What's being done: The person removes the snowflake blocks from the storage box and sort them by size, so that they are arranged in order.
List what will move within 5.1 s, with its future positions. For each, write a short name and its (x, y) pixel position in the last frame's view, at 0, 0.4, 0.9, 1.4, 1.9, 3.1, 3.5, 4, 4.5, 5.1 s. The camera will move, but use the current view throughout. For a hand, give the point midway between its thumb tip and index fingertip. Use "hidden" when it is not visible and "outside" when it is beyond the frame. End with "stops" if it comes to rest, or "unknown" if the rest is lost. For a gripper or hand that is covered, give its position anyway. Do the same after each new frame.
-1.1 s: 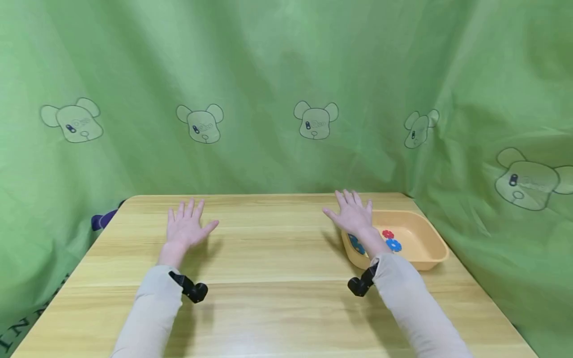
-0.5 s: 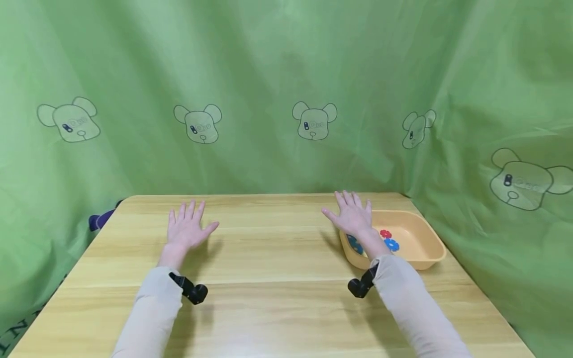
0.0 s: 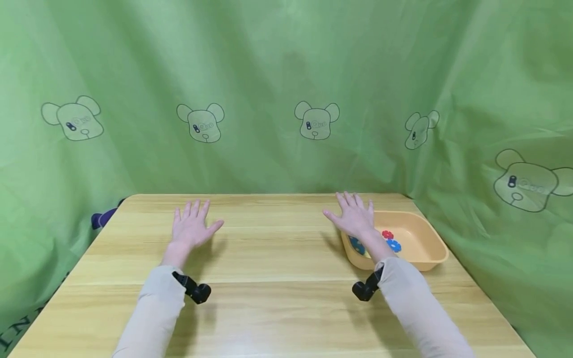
orange plastic storage box: (396, 240) (396, 240) (396, 240) (396, 240) (394, 241) (373, 243) (358, 243) (337, 246) (309, 252) (278, 255)
left hand: (232, 209) (253, 208) (302, 211) (344, 233) (365, 241) (341, 242) (327, 242) (304, 245) (277, 252) (246, 257)

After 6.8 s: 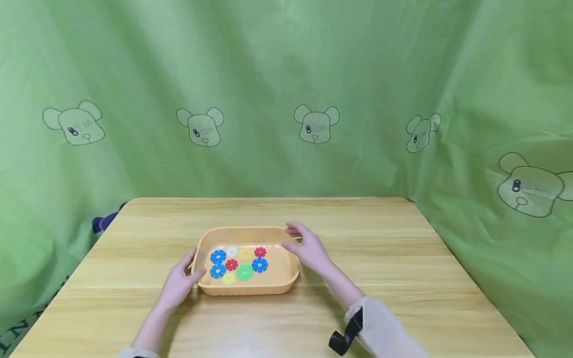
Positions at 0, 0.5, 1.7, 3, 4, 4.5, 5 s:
large green snowflake block: (244, 272) (244, 272) (243, 269) (291, 238) (311, 255) stops
right hand: (298, 232) (265, 246) (259, 267) (310, 233) (328, 249) (329, 248) (321, 232)

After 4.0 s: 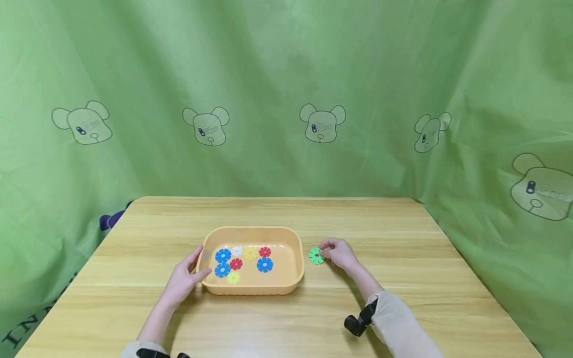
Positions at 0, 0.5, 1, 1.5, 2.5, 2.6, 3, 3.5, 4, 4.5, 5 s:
large yellow snowflake block: (251, 254) (251, 254) (251, 254) (251, 254) (251, 254) (251, 254) (251, 254) (249, 254) (248, 254) (250, 254) (257, 243)
right hand: (333, 250) (335, 249) (326, 233) (300, 224) (264, 235) (264, 238) (265, 245) (266, 255) (265, 255) (269, 249) (275, 239)

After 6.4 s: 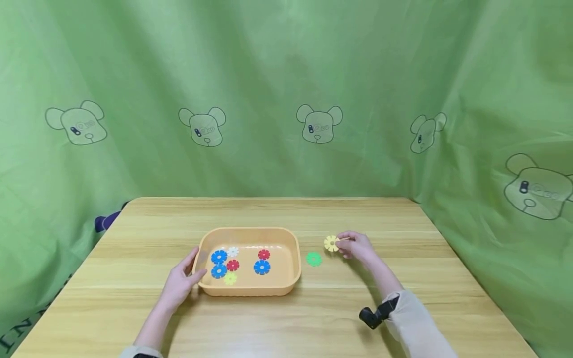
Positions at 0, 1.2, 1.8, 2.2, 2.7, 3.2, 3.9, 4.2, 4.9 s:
large yellow snowflake block: (331, 243) (328, 258) stops
right hand: (348, 240) (346, 255) (348, 247) (336, 234) (307, 225) (273, 232) (275, 259) (275, 263) (276, 265)

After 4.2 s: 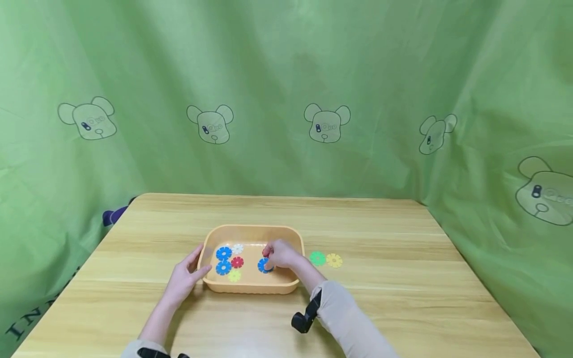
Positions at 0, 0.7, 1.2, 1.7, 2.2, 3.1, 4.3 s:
large blue snowflake block: (265, 266) (265, 265) (266, 265) (273, 249) (299, 236) (352, 252) (352, 262)
right hand: (280, 262) (280, 263) (281, 257) (289, 243) (316, 232) (367, 246) (368, 255)

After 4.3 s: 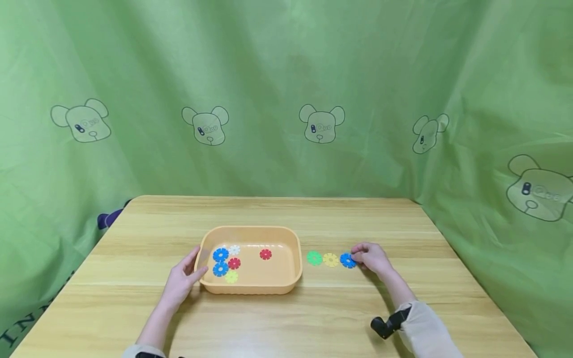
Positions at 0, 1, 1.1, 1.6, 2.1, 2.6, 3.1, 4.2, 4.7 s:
right hand: (364, 253) (366, 254) (364, 250) (325, 227) (279, 225) (251, 230) (237, 240) (237, 255) (240, 249)

